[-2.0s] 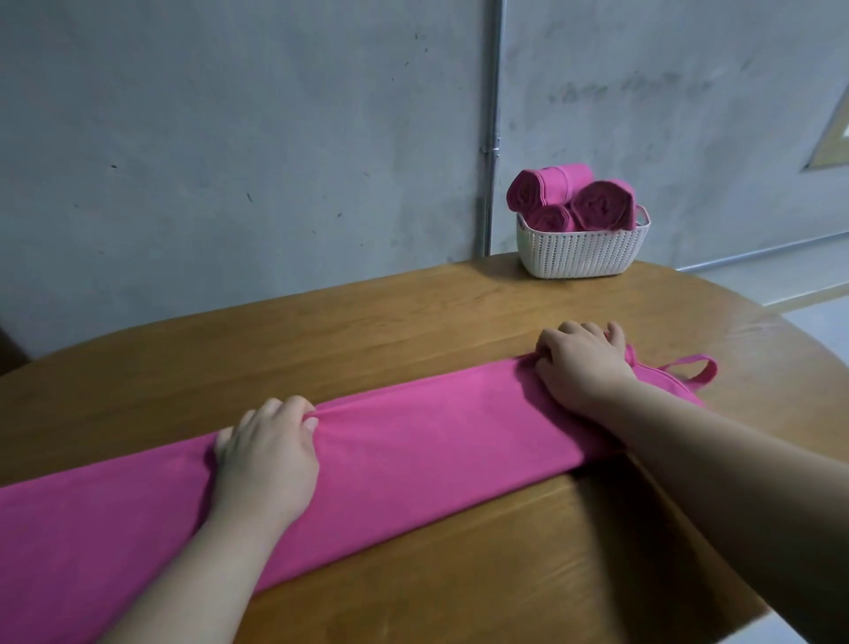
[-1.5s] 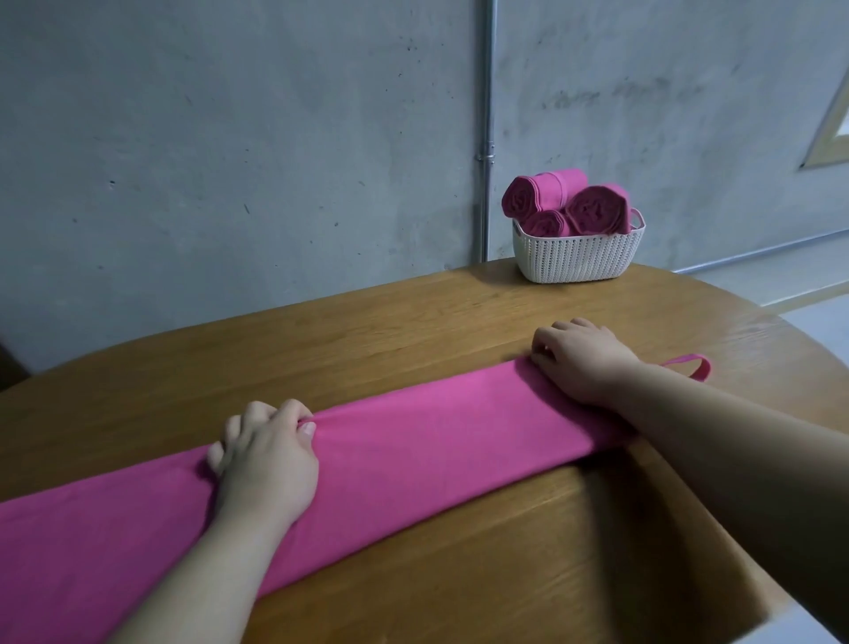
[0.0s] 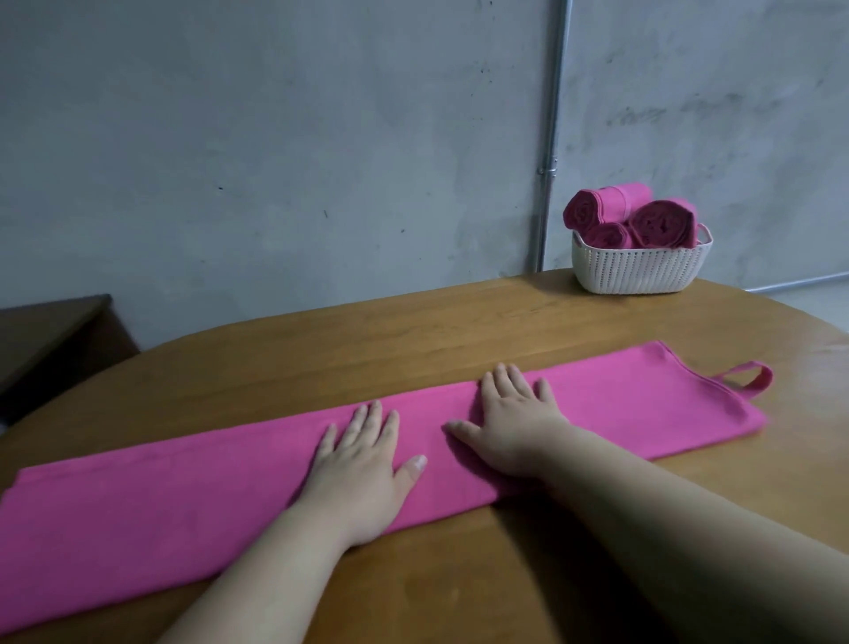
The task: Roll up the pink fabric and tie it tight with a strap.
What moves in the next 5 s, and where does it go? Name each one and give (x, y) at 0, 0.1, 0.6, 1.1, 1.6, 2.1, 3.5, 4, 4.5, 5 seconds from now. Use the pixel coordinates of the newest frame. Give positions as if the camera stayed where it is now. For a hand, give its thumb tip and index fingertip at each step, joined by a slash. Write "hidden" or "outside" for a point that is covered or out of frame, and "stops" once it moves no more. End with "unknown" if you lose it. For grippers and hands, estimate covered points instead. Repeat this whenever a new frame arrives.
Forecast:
pink fabric with attached strap: (422, 449) (413, 460) (394, 463) (392, 452) (386, 453) (447, 418) (407, 410) (371, 423) (413, 425) (381, 452)
left hand: (422, 450)/(398, 403) (395, 438)/(386, 401) (306, 409)/(304, 420) (309, 401)/(307, 414) (316, 401)/(303, 405) (299, 460)/(292, 408) (130, 429)/(95, 426) (144, 480)/(136, 432) (191, 465)/(191, 428) (347, 451)/(345, 410)
right hand: (450, 415)/(491, 367) (432, 416)/(463, 377) (436, 392)/(446, 393) (430, 382)/(449, 383) (405, 386)/(411, 363) (313, 442)/(352, 384) (269, 404)/(296, 398) (132, 498)/(179, 431) (203, 496)/(220, 431) (393, 440)/(400, 392)

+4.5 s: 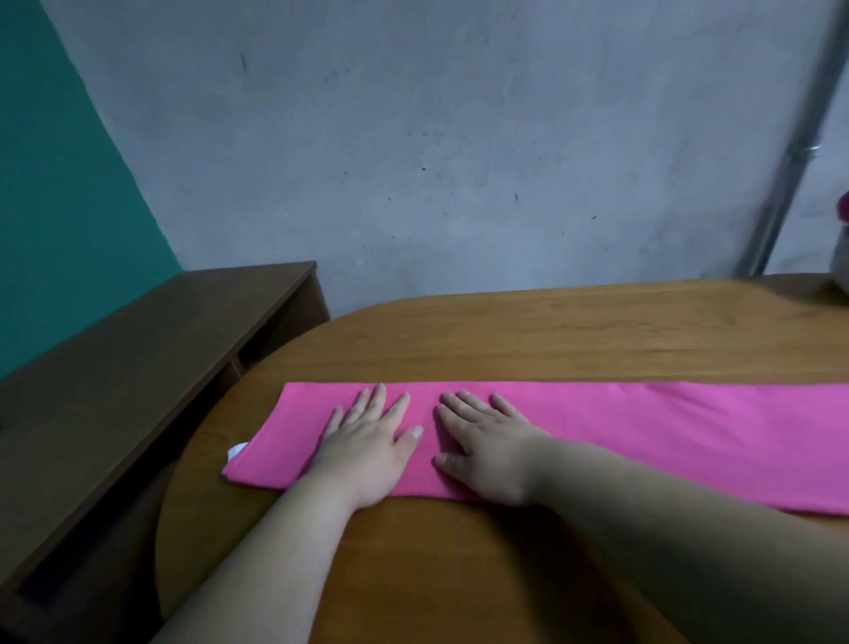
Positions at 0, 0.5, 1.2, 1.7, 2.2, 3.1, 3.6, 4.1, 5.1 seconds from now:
pink fabric with attached strap: (657, 428) (610, 449) (613, 434) (598, 366) (728, 325) outside outside outside outside
left hand: (419, 421)/(410, 388) (579, 441)/(566, 397) (607, 454)/(620, 419) (623, 417)/(618, 387) (788, 360)/(754, 327) outside outside outside outside
right hand: (434, 452)/(439, 395) (630, 440)/(626, 389) (788, 388)/(795, 347) (646, 301)/(635, 278) (822, 273)/(797, 282) outside outside outside outside

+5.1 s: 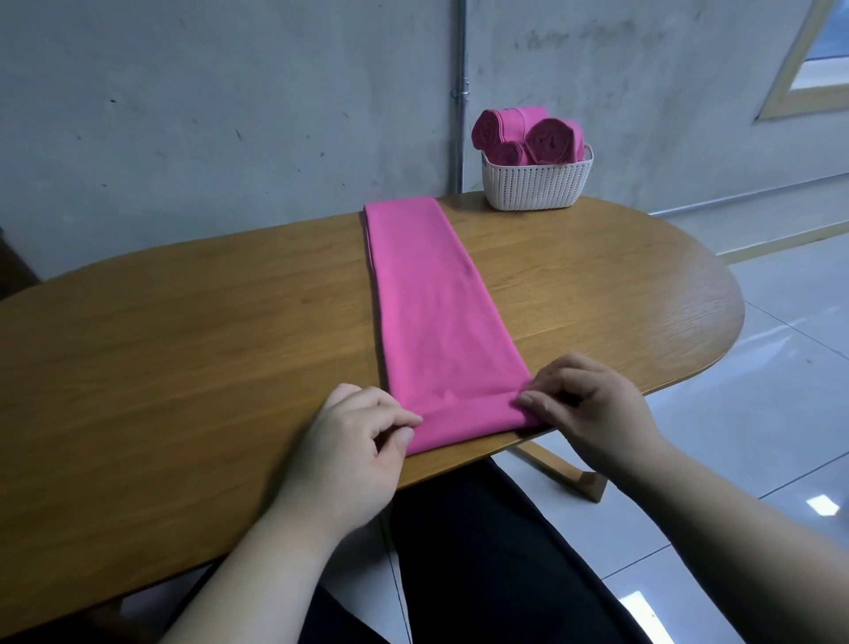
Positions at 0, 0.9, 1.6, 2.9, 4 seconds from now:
left hand: (414, 433)/(422, 423) (422, 434)/(421, 398) (412, 434)/(398, 394) (409, 423)/(388, 347) (413, 403)/(384, 354)
right hand: (517, 398)/(524, 396) (521, 368)/(511, 378) (524, 384)/(510, 368) (515, 396)/(513, 364) (515, 394)/(510, 358)

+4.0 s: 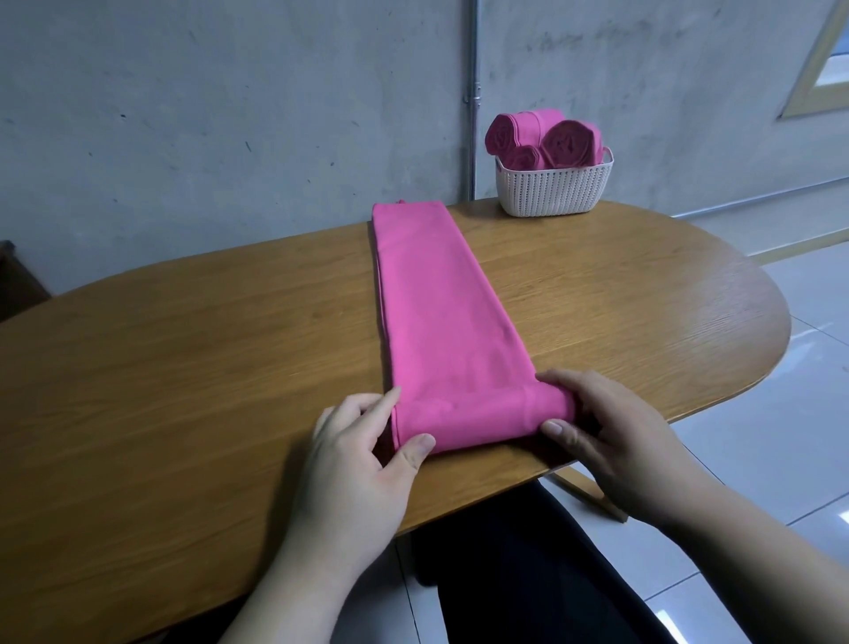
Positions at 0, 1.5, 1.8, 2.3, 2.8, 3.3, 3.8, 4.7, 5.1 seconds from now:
pink fabric with attached strap: (451, 339) (458, 356) (459, 355) (459, 360) (460, 363) (466, 368) (471, 373) (467, 376) (468, 381)
right hand: (546, 419)/(536, 377) (552, 412)/(537, 391) (555, 420)/(539, 382) (556, 420)/(538, 370) (555, 426)/(544, 364) (557, 434)/(550, 349) (564, 419)/(552, 343) (556, 414)/(542, 352) (548, 433)/(547, 349)

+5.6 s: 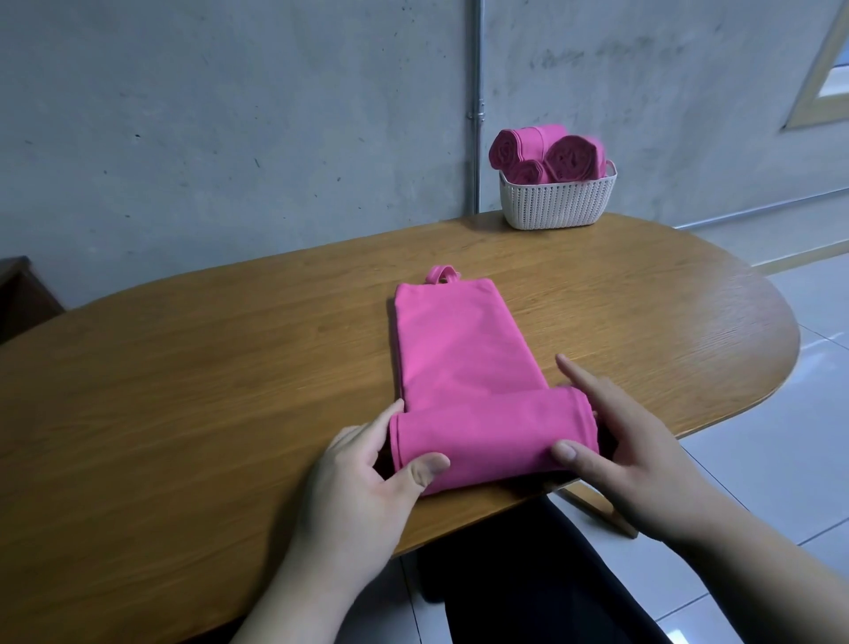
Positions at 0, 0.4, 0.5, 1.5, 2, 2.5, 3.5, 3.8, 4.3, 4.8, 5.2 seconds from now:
pink fabric with attached strap: (478, 402) (480, 406) (481, 409) (480, 422) (480, 420) (482, 420) (480, 421) (479, 429) (480, 430) stops
left hand: (450, 452)/(406, 389) (447, 458)/(415, 400) (446, 451)/(414, 394) (441, 462)/(410, 397) (449, 460)/(420, 408) (459, 479)/(411, 390) (456, 454)/(404, 377) (441, 453)/(401, 384) (442, 452)/(401, 379) (467, 478)/(411, 384) (463, 445)/(408, 375)
right hand: (560, 444)/(548, 361) (559, 434)/(541, 379) (556, 448)/(548, 367) (559, 448)/(540, 382) (551, 441)/(533, 389) (555, 426)/(538, 387) (540, 432)/(529, 376) (536, 437)/(518, 379) (538, 443)/(525, 391) (543, 448)/(523, 385) (544, 434)/(534, 394)

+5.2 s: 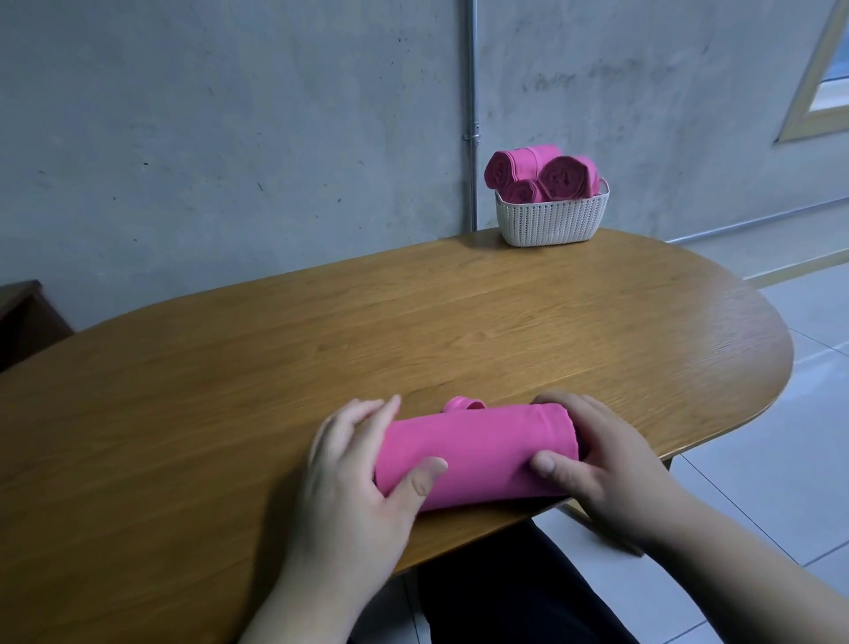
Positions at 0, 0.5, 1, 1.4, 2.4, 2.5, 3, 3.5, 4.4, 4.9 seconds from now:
pink fabric with attached strap: (475, 455) (471, 452) (420, 416) (315, 409) (294, 416) (299, 414) (301, 413) (336, 403) (370, 509) (372, 512)
left hand: (454, 466)/(402, 396) (470, 476)/(442, 402) (443, 463)/(389, 343) (350, 420)/(289, 372) (325, 409)/(243, 360) (326, 414)/(244, 360) (328, 416)/(245, 360) (368, 439)/(311, 355) (407, 380)/(377, 436) (352, 405)/(366, 448)
right hand: (534, 454)/(526, 413) (514, 509)/(524, 372) (437, 376)/(450, 345) (378, 398)/(375, 372) (379, 394)/(397, 389) (396, 369)/(400, 364) (403, 326)/(381, 349) (288, 312)/(346, 350) (385, 450)/(395, 411) (383, 468)/(405, 419)

